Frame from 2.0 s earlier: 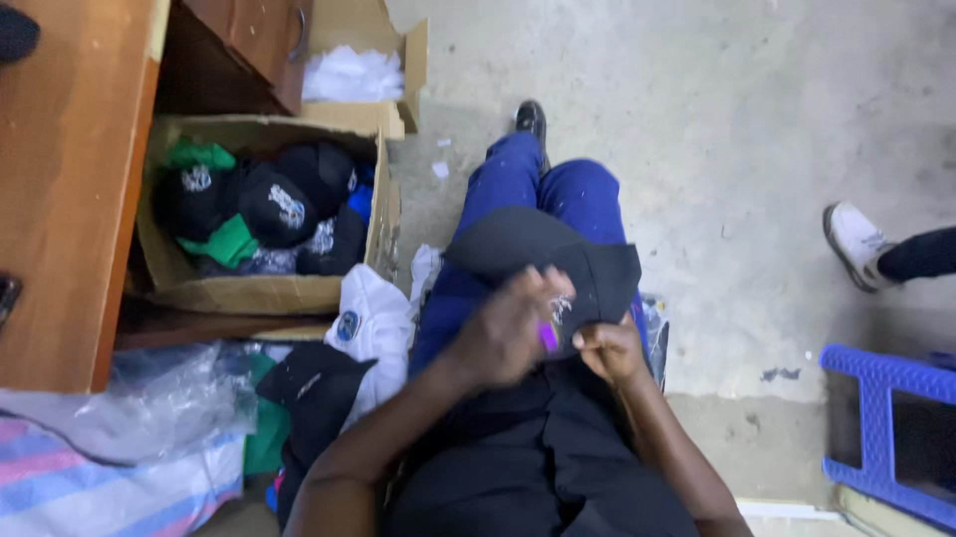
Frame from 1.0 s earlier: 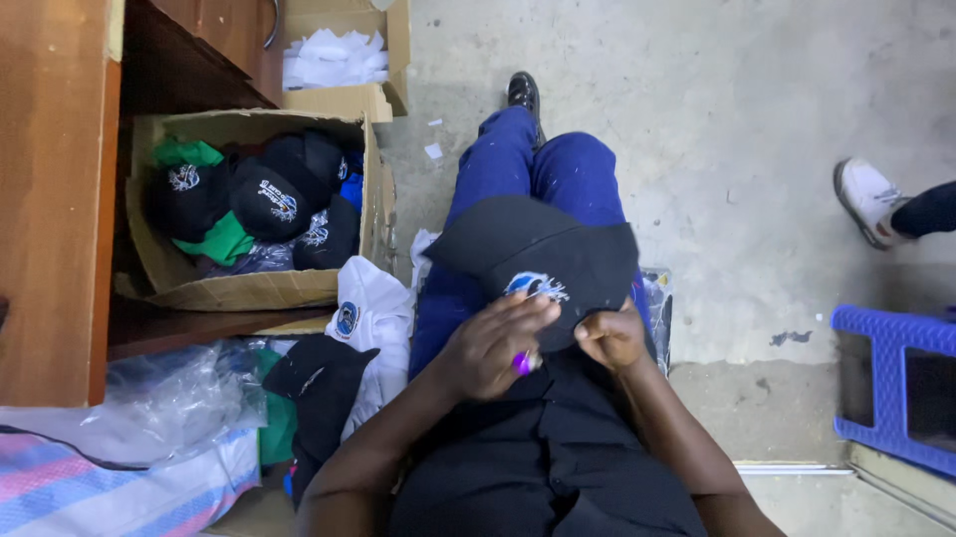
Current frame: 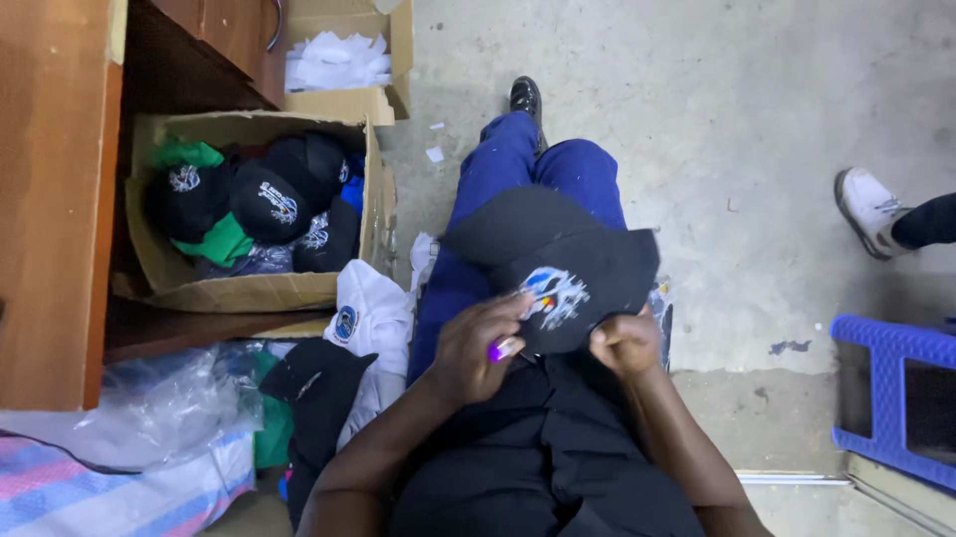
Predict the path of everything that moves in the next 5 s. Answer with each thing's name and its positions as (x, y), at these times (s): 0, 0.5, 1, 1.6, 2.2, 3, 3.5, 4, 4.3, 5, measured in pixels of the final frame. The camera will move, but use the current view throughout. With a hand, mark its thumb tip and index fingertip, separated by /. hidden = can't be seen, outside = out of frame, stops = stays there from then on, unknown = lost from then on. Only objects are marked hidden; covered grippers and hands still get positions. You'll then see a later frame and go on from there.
black cap with embroidered logo: (559, 265) (572, 247) (569, 248) (575, 251) (570, 251) (564, 256) (565, 254) (566, 256) (567, 257) (557, 309)
purple lighter: (503, 349) (520, 380) (529, 349) (534, 350) (540, 350) hidden hidden hidden hidden hidden
pink thread snips: hidden (513, 333) hidden hidden (448, 296) (539, 328) (539, 327) (540, 329) (542, 330) (528, 375)
left hand: (530, 349)/(524, 336) (505, 368)/(523, 368) (536, 355)/(525, 355) (503, 339)/(508, 341) (437, 307)/(446, 297) (559, 350)/(553, 312) (555, 345)/(550, 309) (556, 348)/(550, 312) (559, 349)/(553, 314) (540, 392)/(543, 366)
right hand: (597, 336)/(597, 323) (622, 336)/(620, 268) (615, 336)/(614, 272) (625, 348)/(628, 282) (607, 336)/(616, 268) (589, 342)/(596, 280) (588, 345)/(595, 289) (587, 345)/(599, 284) (586, 347)/(596, 291) (587, 399)/(578, 348)

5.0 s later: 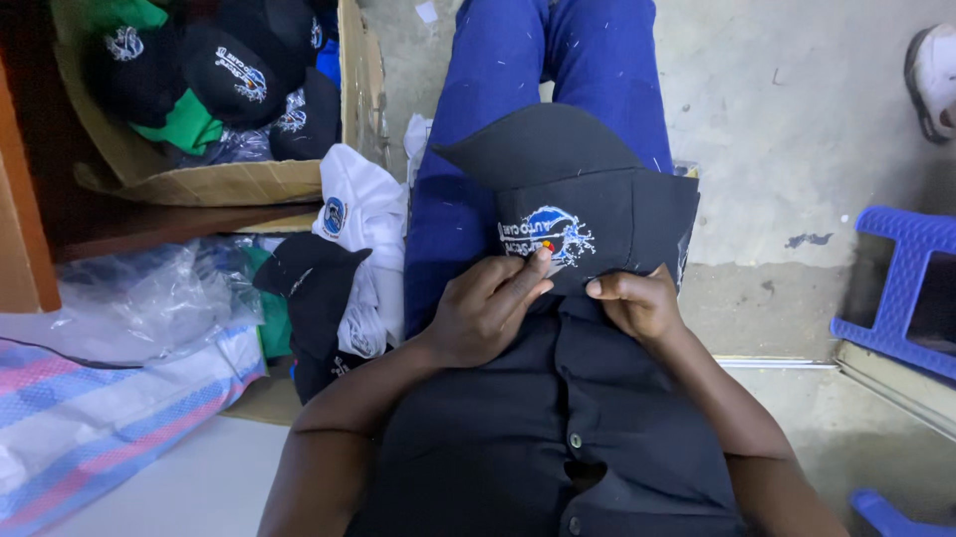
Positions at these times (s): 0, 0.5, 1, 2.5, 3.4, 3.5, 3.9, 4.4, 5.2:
black cap with embroidered logo: (571, 194) (566, 199) (568, 196) (560, 188) (564, 198) (547, 195) (532, 188) (536, 185) (539, 183)
pink thread snips: (535, 272) (533, 275) (535, 271) (509, 244) (526, 264) (538, 259) (516, 244) (497, 228) (508, 233)
left hand: (548, 290)/(552, 261) (542, 292)/(544, 266) (544, 290)/(548, 264) (524, 246)/(549, 229) (506, 279)/(543, 265) (526, 275)/(558, 266) (535, 263)/(537, 223) (517, 243)/(540, 224) (532, 252)/(537, 223)
right hand: (599, 296)/(593, 240) (595, 296)/(588, 240) (597, 294)/(593, 241) (576, 288)/(580, 238) (604, 299)/(606, 252) (577, 287)/(580, 233) (561, 264)/(567, 220) (565, 258)/(573, 216) (572, 255)/(579, 214)

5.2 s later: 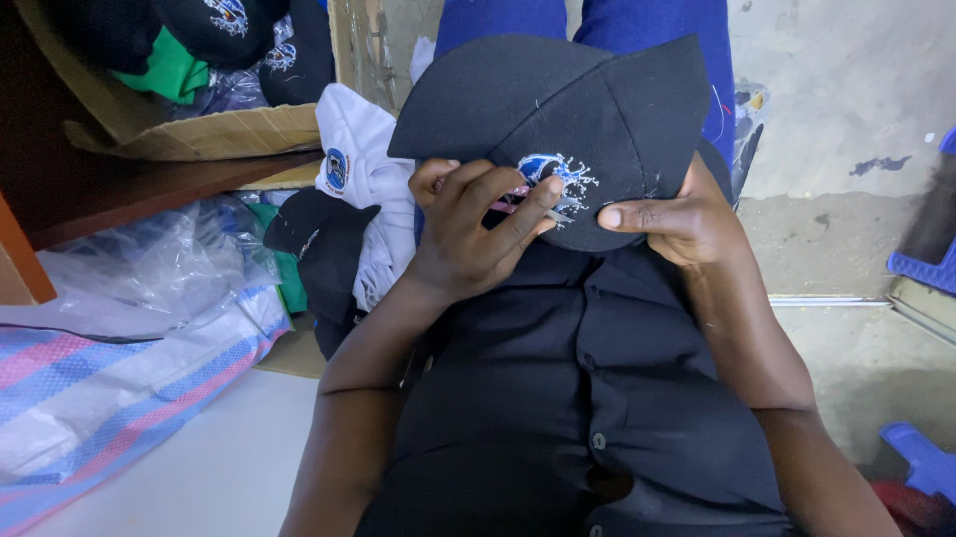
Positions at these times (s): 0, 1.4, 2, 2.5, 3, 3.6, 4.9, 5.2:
pink thread snips: (523, 204) (525, 210) (528, 210) (524, 207) (525, 190) (527, 197) (532, 222) (548, 233)
left hand: (552, 224)/(559, 193) (546, 226)/(556, 201) (548, 222)/(562, 200) (532, 226)/(567, 207) (536, 209)/(534, 173) (544, 215)/(543, 187) (554, 242)/(545, 208) (569, 255)/(562, 216)
right hand: (601, 224)/(611, 173) (597, 229)/(606, 182) (593, 232)/(603, 190) (597, 231)/(601, 185) (603, 238)/(603, 188) (599, 235)/(595, 185) (591, 249)/(588, 200) (595, 248)/(594, 200)

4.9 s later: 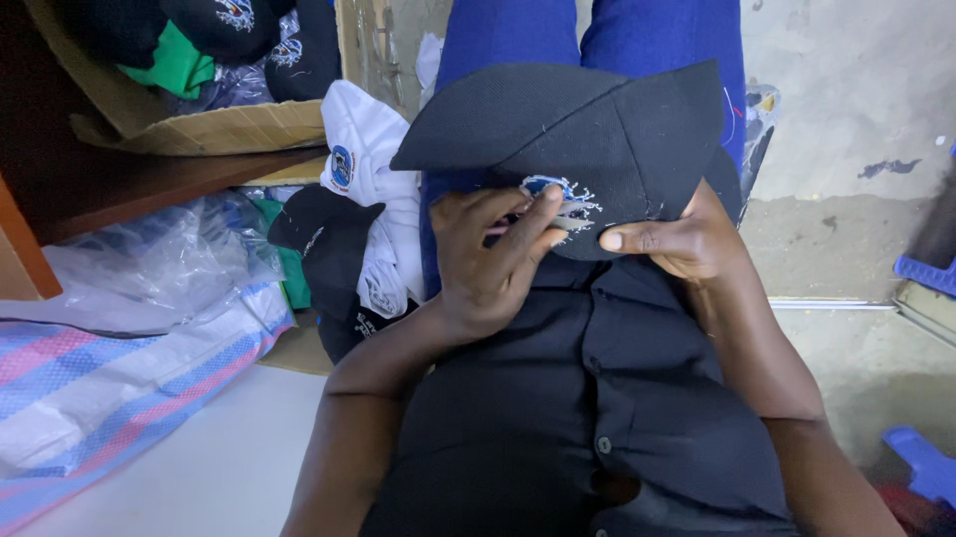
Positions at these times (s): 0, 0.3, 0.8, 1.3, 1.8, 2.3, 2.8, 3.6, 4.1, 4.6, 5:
pink thread snips: (544, 222) (560, 235) (555, 239) (556, 241) (558, 241) (568, 233) (559, 227) (561, 232) (564, 232) (568, 229) (566, 225)
left hand: (565, 243)/(557, 209) (580, 257)/(575, 217) (578, 256)/(578, 220) (578, 259)/(579, 219) (576, 260)/(579, 221) (585, 248)/(580, 209) (570, 241)/(563, 209) (574, 249)/(566, 212) (575, 254)/(566, 212) (576, 249)/(566, 209) (579, 241)/(569, 205)

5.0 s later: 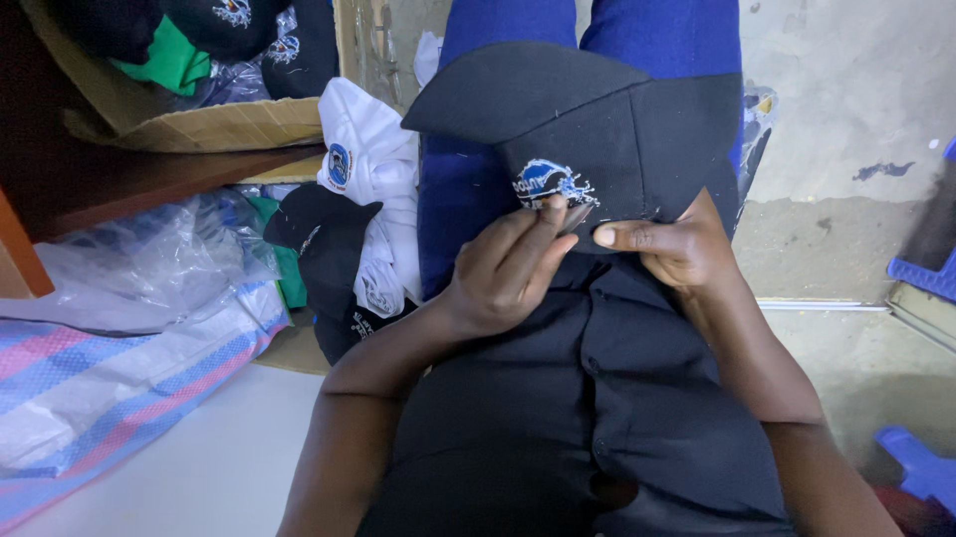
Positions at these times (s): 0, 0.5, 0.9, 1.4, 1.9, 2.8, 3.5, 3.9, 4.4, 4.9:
black cap with embroidered logo: (586, 142) (584, 144) (590, 149) (595, 143) (594, 147) (591, 153) (587, 134) (572, 125) (580, 116) (615, 98)
pink thread snips: (563, 224) (567, 222) (569, 222) (562, 227) (562, 232) (562, 225) (568, 278) (548, 240) (545, 323) (543, 261)
left hand: (576, 240)/(566, 205) (577, 239)/(570, 205) (573, 242)/(568, 212) (571, 248)/(566, 212) (575, 255)/(565, 216) (570, 244)/(564, 212) (564, 254)/(622, 220) (545, 216)/(582, 164) (555, 301)/(603, 276) (556, 240)/(600, 203)
right hand: (593, 242)/(599, 199) (593, 244)/(601, 207) (606, 243)/(612, 207) (614, 242)/(614, 203) (611, 245)/(609, 206) (608, 250)/(607, 215) (613, 239)/(605, 175) (604, 224)/(598, 168) (613, 211)/(615, 161) (645, 200)/(653, 127)

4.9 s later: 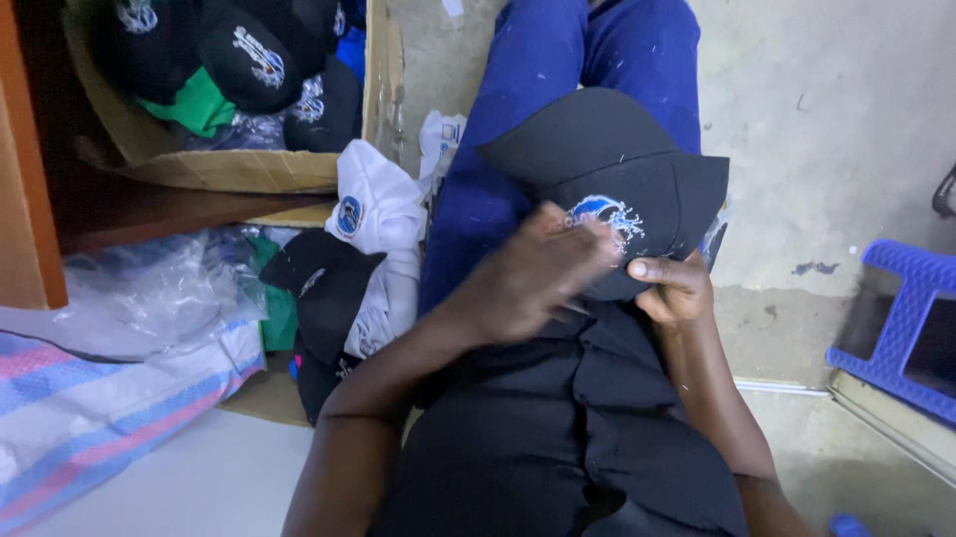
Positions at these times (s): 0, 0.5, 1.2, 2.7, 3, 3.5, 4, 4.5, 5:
black cap with embroidered logo: (609, 188) (598, 167) (328, 287) (292, 265) stops
pink thread snips: (565, 309) hidden hidden hidden (217, 84) outside (564, 19) (507, 51) (460, 125)
black cap with embroidered logo: (323, 113) (323, 113) (323, 113) (309, 97) (272, 57) (644, 132) (677, 112) (630, 116) (568, 137)
left hand: (576, 292)/(614, 266) (573, 262)/(608, 222) (256, 226)/(265, 230) (242, 86)/(271, 112) (206, 65)/(218, 87) (660, 12)/(656, 28) (661, 31)/(660, 13) (535, 48)/(538, 80) (491, 117)/(508, 129)
right hand: (637, 271)/(646, 213) (641, 255)/(646, 198) (496, 196)/(482, 193) (503, 161)/(489, 177) (523, 150)/(510, 150) (700, 141)/(738, 116) (718, 137)/(746, 117) (777, 145)/(737, 110) (648, 215)/(622, 162)

